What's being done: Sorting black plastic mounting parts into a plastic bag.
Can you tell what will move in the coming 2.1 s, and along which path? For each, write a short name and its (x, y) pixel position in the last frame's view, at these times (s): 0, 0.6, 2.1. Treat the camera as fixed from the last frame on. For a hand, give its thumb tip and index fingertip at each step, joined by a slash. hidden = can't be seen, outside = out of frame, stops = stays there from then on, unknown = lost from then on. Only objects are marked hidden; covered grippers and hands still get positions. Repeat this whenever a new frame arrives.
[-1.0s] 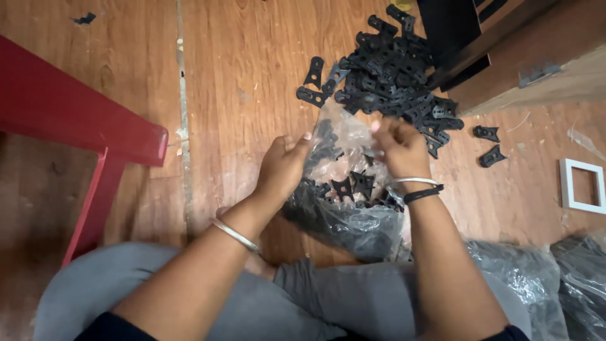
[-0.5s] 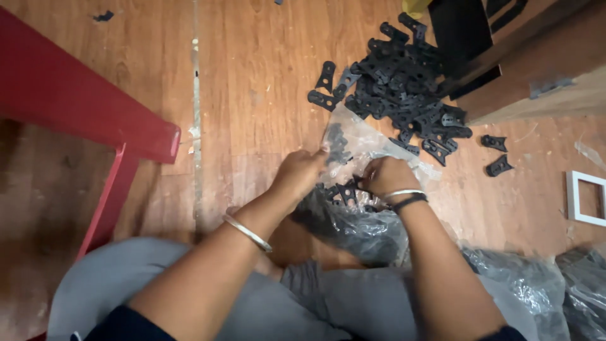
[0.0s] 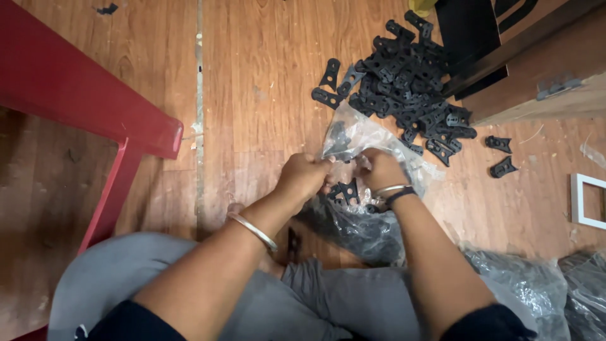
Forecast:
small black plastic clip: hidden (358, 156) (403, 133)
black plastic mounting bracket: (294, 243) hidden (371, 154)
left hand: (334, 160)/(331, 175) (318, 228)/(318, 220) (363, 154)/(365, 143)
right hand: (365, 169)/(358, 158) (364, 167)/(366, 166) (416, 128)/(409, 119)

